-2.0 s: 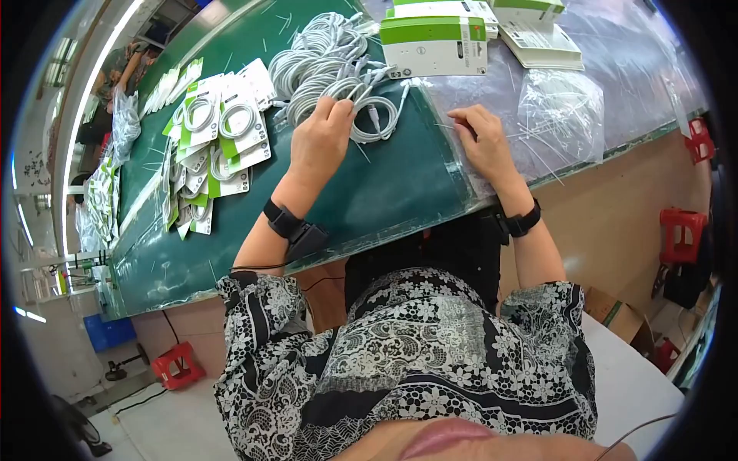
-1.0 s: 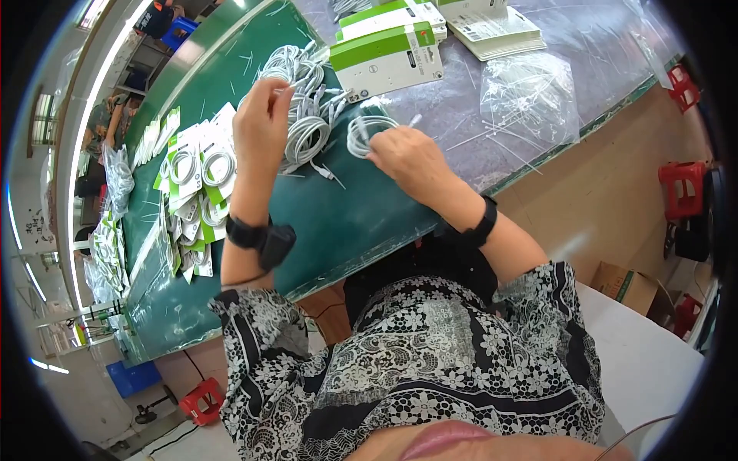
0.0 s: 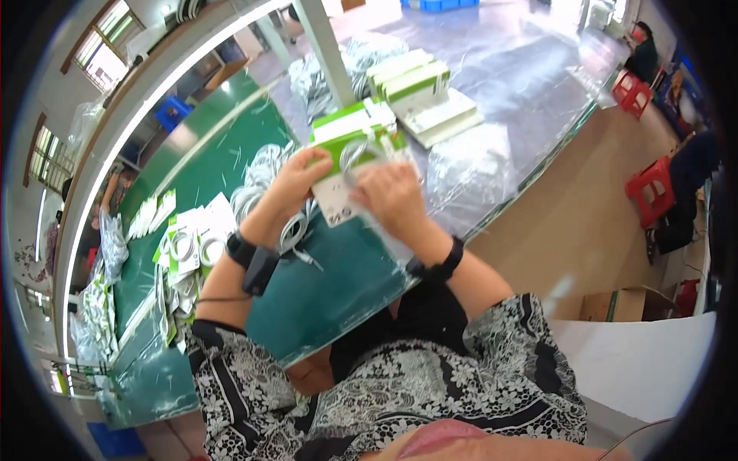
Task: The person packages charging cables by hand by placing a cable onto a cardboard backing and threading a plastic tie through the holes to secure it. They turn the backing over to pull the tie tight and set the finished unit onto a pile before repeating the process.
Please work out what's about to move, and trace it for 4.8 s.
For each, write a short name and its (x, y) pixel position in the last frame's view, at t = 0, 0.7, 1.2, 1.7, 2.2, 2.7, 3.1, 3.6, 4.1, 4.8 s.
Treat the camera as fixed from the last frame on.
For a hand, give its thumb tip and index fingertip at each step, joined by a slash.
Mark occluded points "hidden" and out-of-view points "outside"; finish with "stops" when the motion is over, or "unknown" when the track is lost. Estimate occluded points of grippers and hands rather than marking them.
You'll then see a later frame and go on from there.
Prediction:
coiled white charging cable: (363, 163) (362, 229) (370, 263) (368, 276) (353, 265) (357, 264) (362, 265) (373, 258) (370, 269) (379, 272)
green and white backing card: (355, 179) (360, 234) (370, 265) (368, 273) (360, 263) (361, 264) (362, 266) (367, 262) (367, 272) (373, 275)
left hand: (328, 160)/(329, 160) (351, 242)/(357, 226) (361, 273)/(362, 254) (357, 281)/(356, 262) (346, 270)/(344, 252) (350, 270)/(349, 253) (350, 266)/(347, 251) (362, 279)/(365, 261) (369, 281)/(364, 269) (371, 287)/(363, 271)
right hand: (361, 194)/(367, 187) (380, 269)/(365, 244) (401, 272)/(384, 267) (397, 290)/(375, 292) (378, 301)/(373, 294) (380, 305)/(377, 301) (401, 287)/(391, 281) (394, 277)/(386, 272) (373, 285)/(358, 272) (369, 241)/(370, 240)

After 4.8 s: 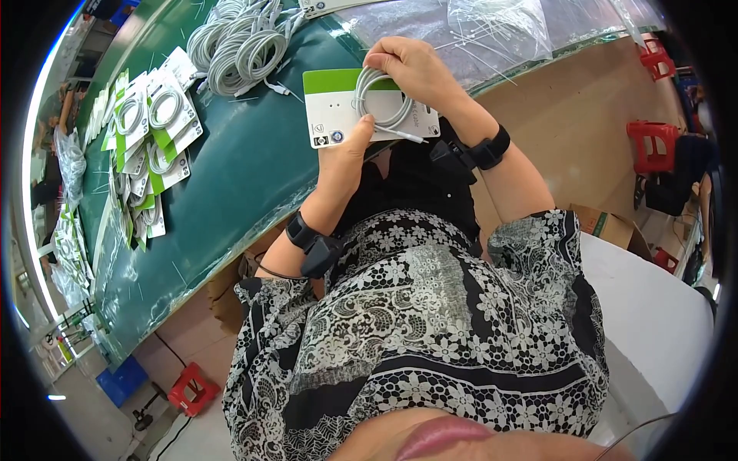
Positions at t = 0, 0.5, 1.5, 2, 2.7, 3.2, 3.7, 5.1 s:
coiled white charging cable: (384, 98) (385, 99) (360, 91) (356, 88) (348, 91) (334, 81) (353, 48) (356, 45)
green and white backing card: (371, 106) (370, 107) (344, 98) (350, 99) (360, 102) (352, 89) (383, 55) (391, 47)
thin white plastic tie: hidden hidden hidden hidden hidden (479, 59) (472, 76) (395, 91)
left hand: (369, 119)/(358, 100) (369, 121)/(359, 102) (342, 106)/(338, 89) (345, 120)/(346, 98) (349, 116)/(347, 98) (334, 100)/(325, 85) (349, 66)/(353, 54) (352, 68)/(368, 57)
right hand: (371, 58)/(371, 59) (363, 47)/(359, 58) (389, 93)/(383, 74) (381, 112)/(375, 105) (374, 121)/(373, 119) (497, 63)/(505, 64) (495, 76)/(489, 65) (404, 91)/(405, 72)

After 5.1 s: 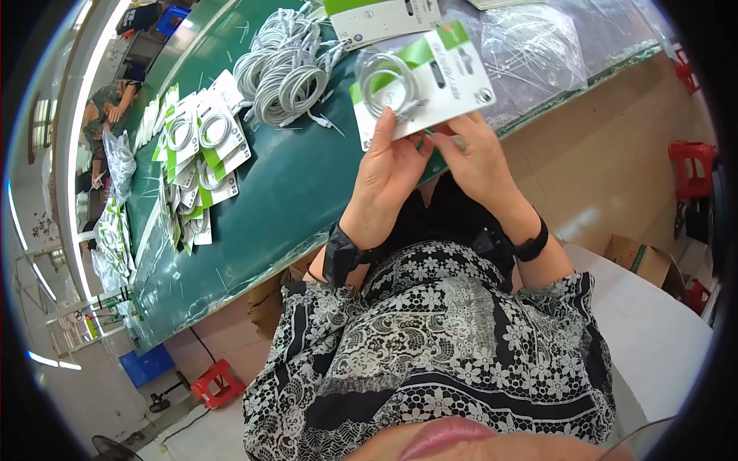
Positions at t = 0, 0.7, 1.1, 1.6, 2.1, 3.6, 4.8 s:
coiled white charging cable: (387, 85) (382, 97) (383, 107) (387, 104) (327, 81) (479, 142) hidden
green and white backing card: (422, 86) (407, 106) (409, 112) (412, 111) (347, 80) (428, 132) (447, 158)
thin white plastic tie: (424, 134) hidden hidden hidden (361, 136) hidden hidden
left hand: (384, 110)/(401, 97) (379, 123)/(398, 111) (380, 132)/(395, 118) (383, 132)/(404, 121) (332, 106)/(337, 86) (406, 146)/(388, 119) (405, 156)/(413, 140)
right hand: (433, 134)/(433, 114) (446, 129)/(441, 115) (440, 126)/(435, 105) (451, 119)/(445, 101) (464, 95)/(467, 78) (407, 155)/(406, 109) (414, 172)/(402, 130)

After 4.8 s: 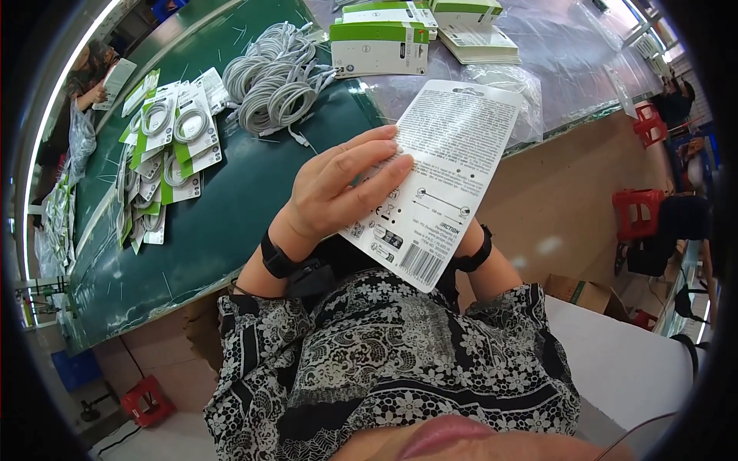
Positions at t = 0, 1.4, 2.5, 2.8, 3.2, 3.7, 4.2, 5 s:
coiled white charging cable: hidden (398, 125) (392, 143) (391, 140) (389, 141) (363, 111) (389, 137) (389, 150)
green and white backing card: (431, 182) (374, 117) (398, 139) (397, 140) (395, 142) (365, 116) (390, 139) (392, 148)
thin white plastic tie: hidden (390, 137) (396, 174) (392, 167) (391, 166) (371, 138) hidden hidden
left hand: (392, 177)/(411, 163) (379, 140)/(372, 126) (383, 166)/(380, 143) (384, 163)/(380, 140) (380, 163)/(378, 144) (351, 135)/(350, 117) (336, 164)/(347, 140) (404, 170)/(395, 155)
right hand: (387, 195)/(382, 157) (406, 143)/(400, 132) (399, 160)/(410, 127) (402, 159)/(412, 130) (400, 161)/(401, 142) (391, 156)/(393, 138) (432, 132)/(412, 136) (413, 143)/(414, 141)

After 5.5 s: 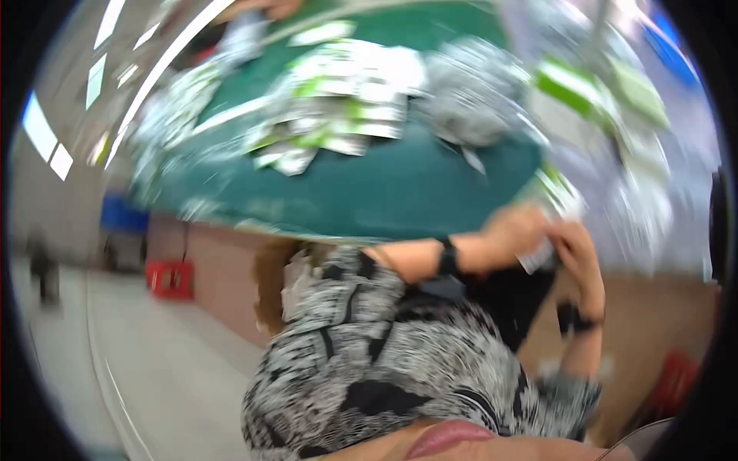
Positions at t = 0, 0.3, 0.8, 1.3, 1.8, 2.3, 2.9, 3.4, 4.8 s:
coiled white charging cable: (551, 207) (540, 215) (543, 214) (536, 226) (536, 210) (499, 261) (515, 198) (522, 210) (531, 212)
green and white backing card: (549, 217) (540, 217) (542, 217) (536, 226) (533, 216) (506, 261) (503, 198) (515, 211) (514, 211)
left hand: (536, 238)/(538, 228) (538, 243)/(536, 228) (538, 244)/(535, 231) (516, 254)/(510, 244) (486, 219)/(475, 197) (464, 236)/(481, 240) (479, 202)/(497, 191) (496, 229)/(507, 210) (512, 224)/(516, 206)
right hand: (556, 239)/(552, 232) (559, 237)/(552, 232) (559, 233)/(554, 225) (549, 243)/(542, 236) (545, 234)/(540, 230) (530, 255)/(524, 251) (509, 234)/(506, 213) (514, 238)/(518, 224) (530, 239)/(529, 226)

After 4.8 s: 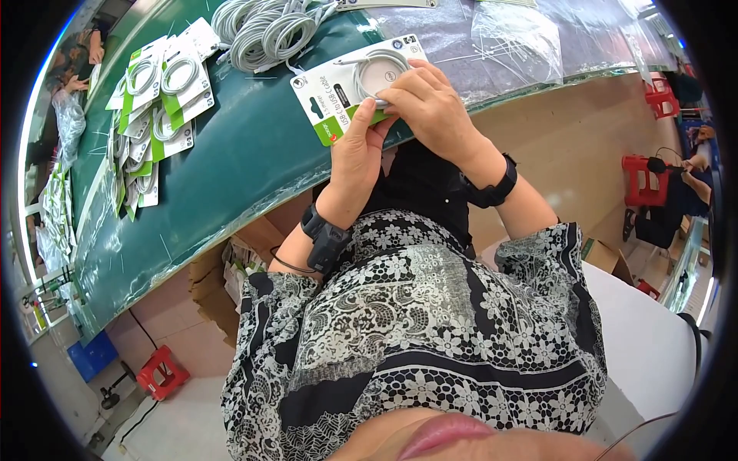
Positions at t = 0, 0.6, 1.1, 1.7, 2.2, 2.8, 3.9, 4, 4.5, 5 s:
coiled white charging cable: (383, 78) (392, 80) (395, 83) (385, 75) (370, 72) (400, 55) hidden hidden (406, 22) (414, 37)
green and white backing card: (362, 88) (363, 91) (371, 90) (372, 80) (361, 75) (401, 59) (399, 8) (400, 9) (416, 21) (434, 35)
thin white plastic tie: hidden hidden hidden hidden (490, 60) (476, 47) (422, 59) (423, 60) (419, 69) (416, 77)
left hand: (367, 102)/(364, 83) (379, 110)/(368, 86) (374, 106)/(369, 84) (373, 98)/(366, 77) (350, 89)/(342, 72) (376, 69)/(372, 57) (396, 52)/(412, 41) (395, 55)/(410, 43) (379, 46)/(413, 40) (384, 55)/(410, 50)
right hand: (398, 106)/(387, 93) (403, 103)/(396, 55) (408, 111)/(405, 76) (414, 98)/(415, 92) (503, 60)/(507, 61) (489, 61)/(486, 54) (441, 66)/(443, 59) (441, 66)/(442, 60) (454, 68)/(456, 53) (452, 67)/(468, 27)

